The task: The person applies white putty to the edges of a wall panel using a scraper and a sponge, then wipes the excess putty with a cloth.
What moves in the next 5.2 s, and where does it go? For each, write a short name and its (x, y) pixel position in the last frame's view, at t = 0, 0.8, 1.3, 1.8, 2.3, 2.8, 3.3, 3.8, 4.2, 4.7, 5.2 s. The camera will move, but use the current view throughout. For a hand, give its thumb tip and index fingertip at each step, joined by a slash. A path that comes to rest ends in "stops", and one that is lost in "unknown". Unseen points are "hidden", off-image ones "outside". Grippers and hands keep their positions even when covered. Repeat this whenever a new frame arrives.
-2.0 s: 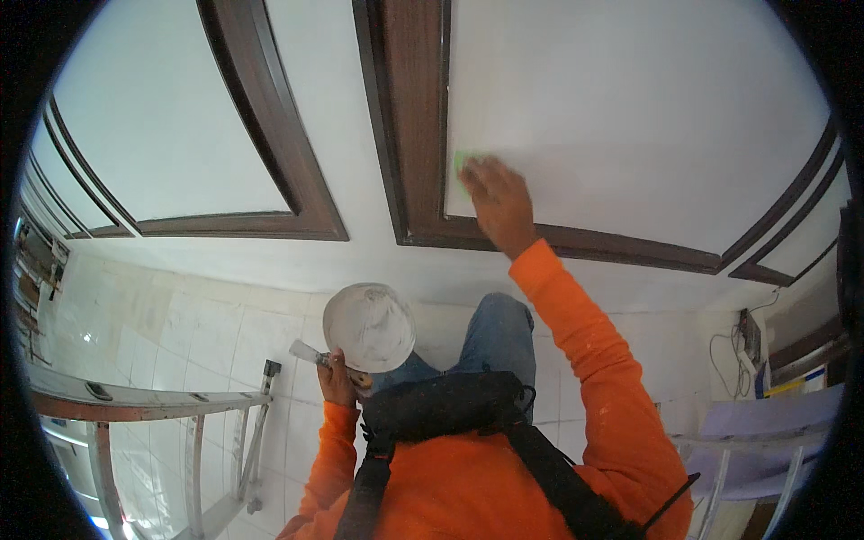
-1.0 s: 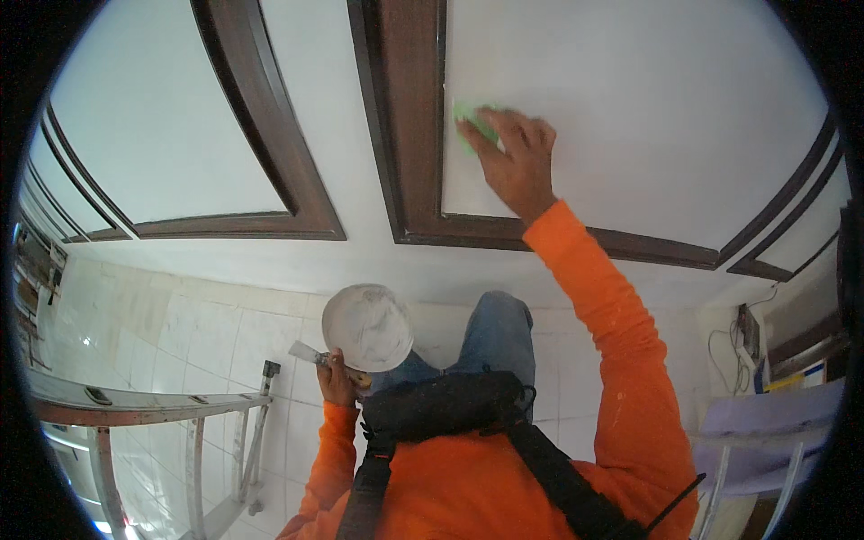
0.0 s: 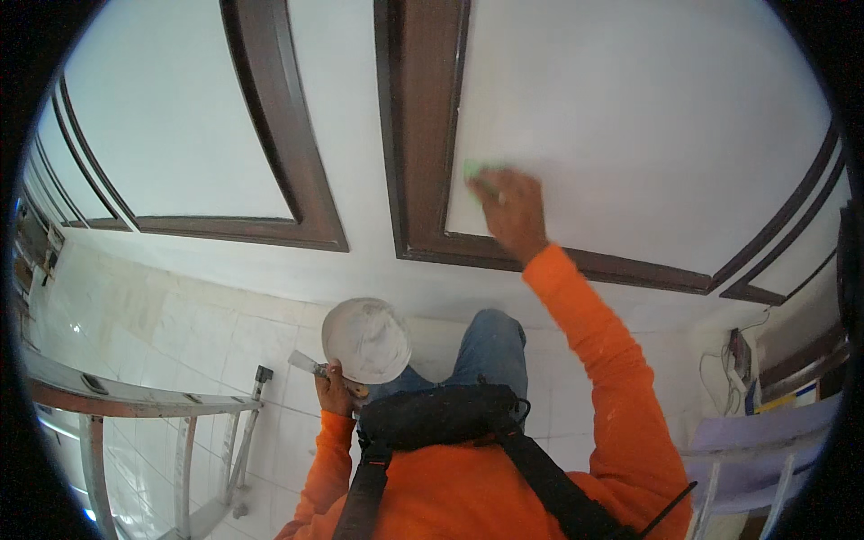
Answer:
small green sponge pad: (474, 171) (483, 189) (477, 177) (473, 242) (471, 264) (485, 271) (472, 247) (460, 225) (456, 225) (488, 234) (458, 225)
right hand: (486, 198)/(469, 180) (498, 205)/(483, 191) (490, 203)/(473, 183) (476, 247)/(473, 238) (474, 266)/(474, 259) (492, 289)/(487, 274) (485, 253)/(489, 238) (473, 230)/(473, 219) (467, 232)/(472, 223) (495, 241)/(499, 233) (467, 227)/(474, 221)

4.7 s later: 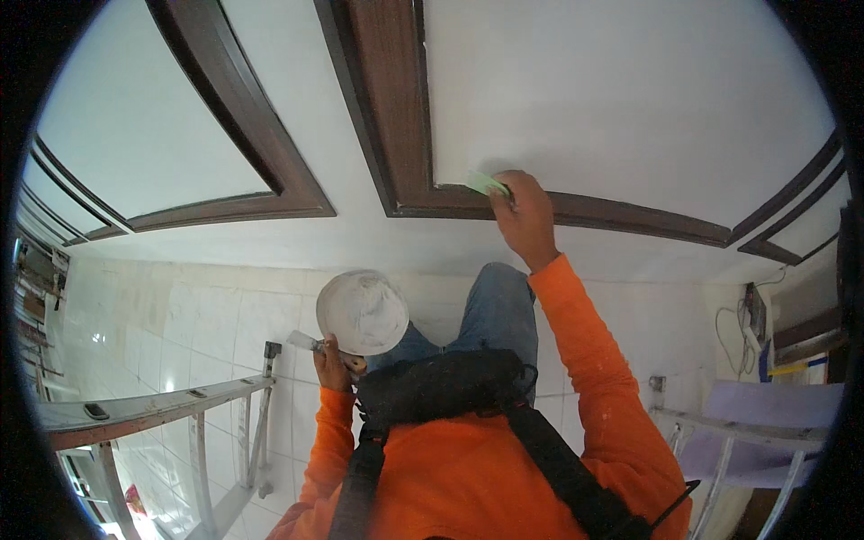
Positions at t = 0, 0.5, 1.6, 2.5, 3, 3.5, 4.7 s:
round putty bowl: (362, 312) (361, 315) (357, 314) (363, 313) (325, 327) (345, 363) (342, 384)
small green sponge pad: (485, 184) (451, 176) (448, 182) (453, 182) outside (419, 264) (340, 337)
wooden-handled scraper: (316, 346) (317, 349) (314, 350) (319, 347) (335, 366) (355, 409) (371, 505)
crumpled white cloth: hidden hidden hidden hidden (348, 374) (372, 407) (395, 501)
left hand: (332, 336)/(342, 338) (328, 340)/(339, 340) (324, 339)/(338, 338) (329, 338)/(340, 336) (317, 354)/(328, 349) (338, 390)/(339, 392) (364, 515)/(365, 503)
right hand: (493, 192)/(497, 182) (461, 177)/(468, 170) (454, 185)/(455, 179) (465, 182)/(462, 176) outside (420, 267)/(415, 261) (353, 333)/(351, 326)

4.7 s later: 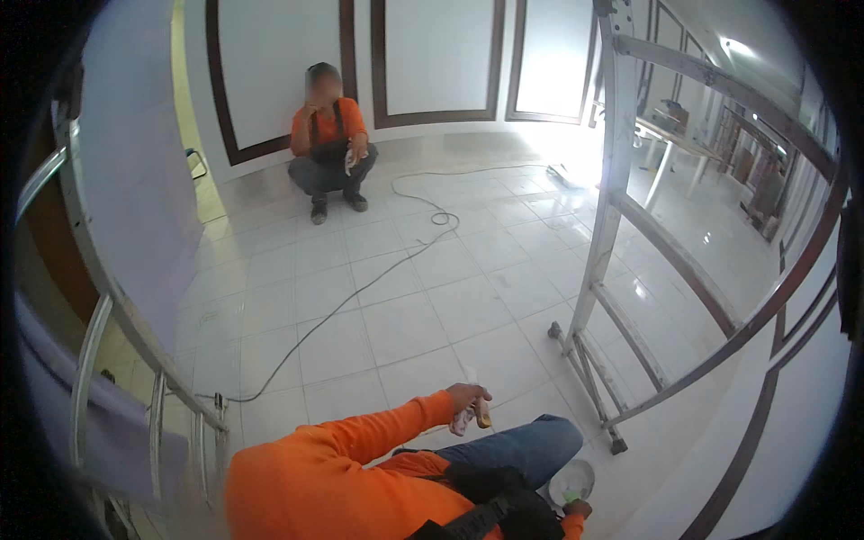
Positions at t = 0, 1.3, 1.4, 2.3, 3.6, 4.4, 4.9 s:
wooden-handled scraper: (481, 405) (623, 465) (608, 491) hidden outside outside outside
crumpled white cloth: (462, 420) (623, 477) (610, 508) outside hidden hidden hidden
left hand: (482, 393)/(484, 402) (638, 463)/(636, 483) (637, 477)/(637, 496) outside unknown
right hand: (563, 508)/(568, 510) (613, 489)/(624, 470) (616, 502)/(629, 482) outside outside outside outside

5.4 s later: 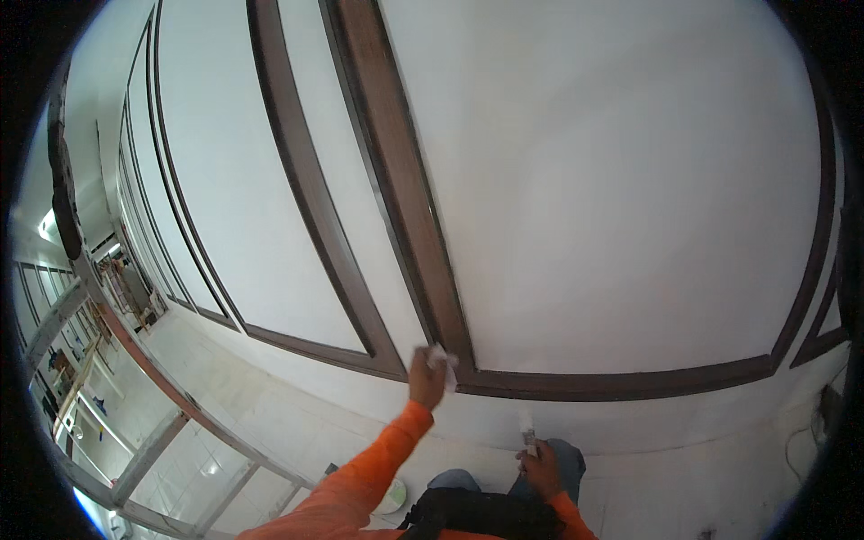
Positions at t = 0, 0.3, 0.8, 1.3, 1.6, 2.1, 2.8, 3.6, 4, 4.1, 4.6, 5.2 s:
wooden-handled scraper: (529, 437) (516, 444) (513, 441) (507, 443) (507, 443) (518, 453) (514, 454) (518, 461) (517, 461) (517, 462) (522, 450) (467, 441)
crumpled white cloth: (444, 364) (376, 176) (387, 88) (413, 150) (415, 195) (419, 275) (426, 219) (471, 369) (445, 417) (445, 410) (475, 450) (482, 441)
left hand: (435, 357)/(429, 346) (376, 171)/(377, 163) (389, 70)/(393, 60) (403, 150)/(417, 137) (436, 273)/(449, 261) (424, 268)/(426, 253) (434, 204)/(420, 198) (473, 359)/(460, 362) (447, 403)/(440, 397) (441, 397)/(441, 391) (479, 425)/(486, 424) (465, 423)/(480, 415)
right hand: (519, 456)/(520, 445) (515, 461)/(514, 451) (507, 455)/(509, 446) (504, 461)/(503, 453) (506, 460)/(508, 450) (514, 470)/(514, 463) (508, 472)/(510, 467) (512, 475)/(518, 467) (512, 478)/(517, 470) (512, 479)/(518, 469) (520, 465)/(521, 459) (483, 457)/(481, 431)

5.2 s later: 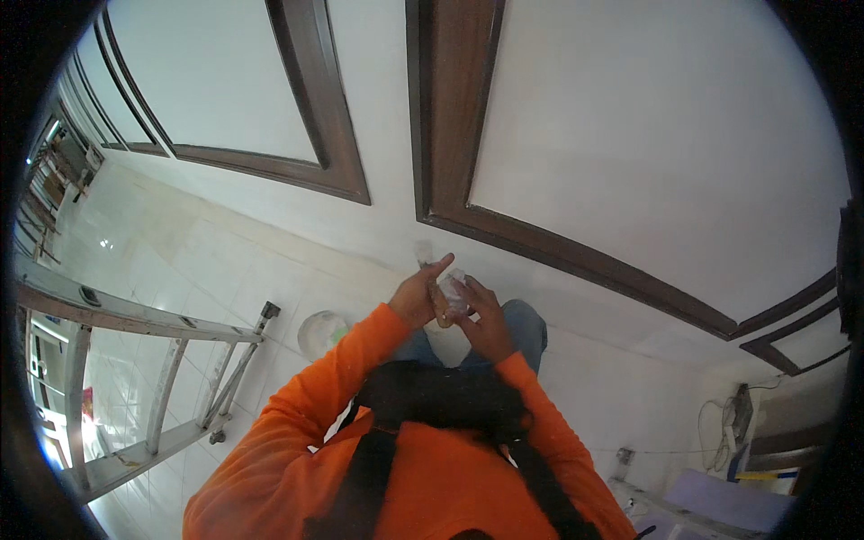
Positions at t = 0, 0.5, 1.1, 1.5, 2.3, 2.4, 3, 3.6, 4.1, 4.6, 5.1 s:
wooden-handled scraper: (436, 290) (411, 298) (395, 314) (364, 330) (352, 328) (355, 327) (345, 344) (384, 323) (416, 298) (428, 298) (423, 321)
crumpled white cloth: (455, 294) (476, 232) (463, 215) (551, 243) (425, 259) (443, 277) (424, 222) (426, 311) (418, 314) (394, 320) (406, 313)
left hand: (437, 268)/(454, 259) (410, 264)/(429, 256) (392, 290)/(411, 283) (362, 310)/(379, 303) (354, 310)/(368, 306) (356, 311)/(369, 306) (344, 327)/(356, 320) (382, 301)/(402, 304) (408, 273)/(431, 286) (391, 302)/(407, 300) (410, 298)/(414, 302)
right hand: (454, 314)/(455, 282) (485, 230)/(488, 214) (467, 218)/(473, 208) (548, 239)/(555, 228) (428, 257)/(432, 249) (440, 265)/(442, 256) (430, 230)/(430, 219) (432, 299)/(426, 300) (443, 298)/(434, 303) (439, 313)/(432, 310) (429, 332)/(429, 331)

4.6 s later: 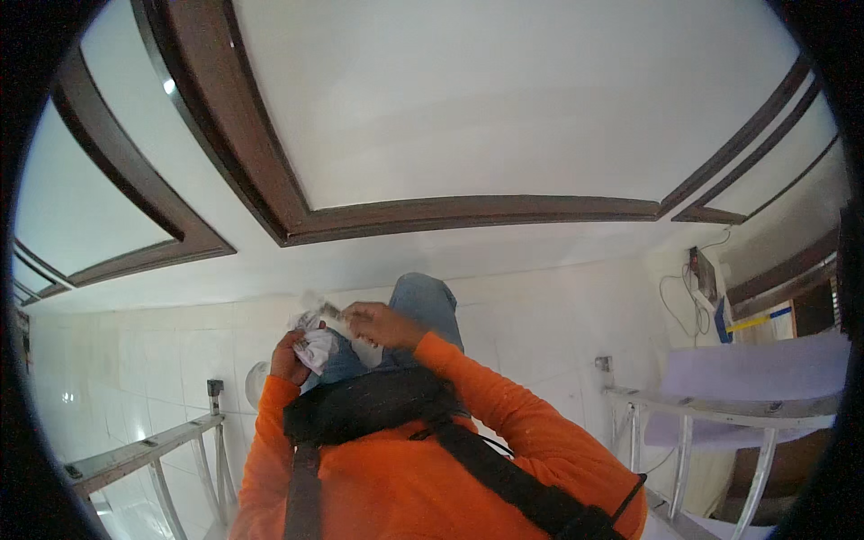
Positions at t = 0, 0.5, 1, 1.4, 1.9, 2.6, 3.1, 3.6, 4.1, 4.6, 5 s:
wooden-handled scraper: (332, 312) (339, 334) (359, 283) (322, 237) (319, 244) (321, 245) (318, 240) (307, 242) (331, 254) (373, 300) (373, 318)
crumpled white cloth: (315, 346) (321, 334) (285, 353) (312, 369) (310, 367) (310, 368) (310, 370) (319, 349) (312, 345) (300, 212) (304, 236)
left hand: (303, 331)/(318, 320) (317, 318)/(325, 319) (269, 335)/(281, 341) (292, 351)/(311, 356) (291, 348)/(309, 352) (289, 350)/(307, 352) (290, 353)/(307, 356) (298, 329)/(317, 333) (292, 327)/(308, 327) (301, 229)/(293, 221) (308, 250)/(301, 245)
right hand: (348, 322)/(342, 321) (349, 343)/(351, 340) (371, 306)/(365, 295) (342, 251)/(336, 237) (333, 257)/(335, 247) (336, 239)/(344, 250) (333, 234)/(344, 247) (321, 242)/(331, 243) (352, 245)/(359, 243) (393, 298)/(396, 295) (392, 317)/(392, 312)

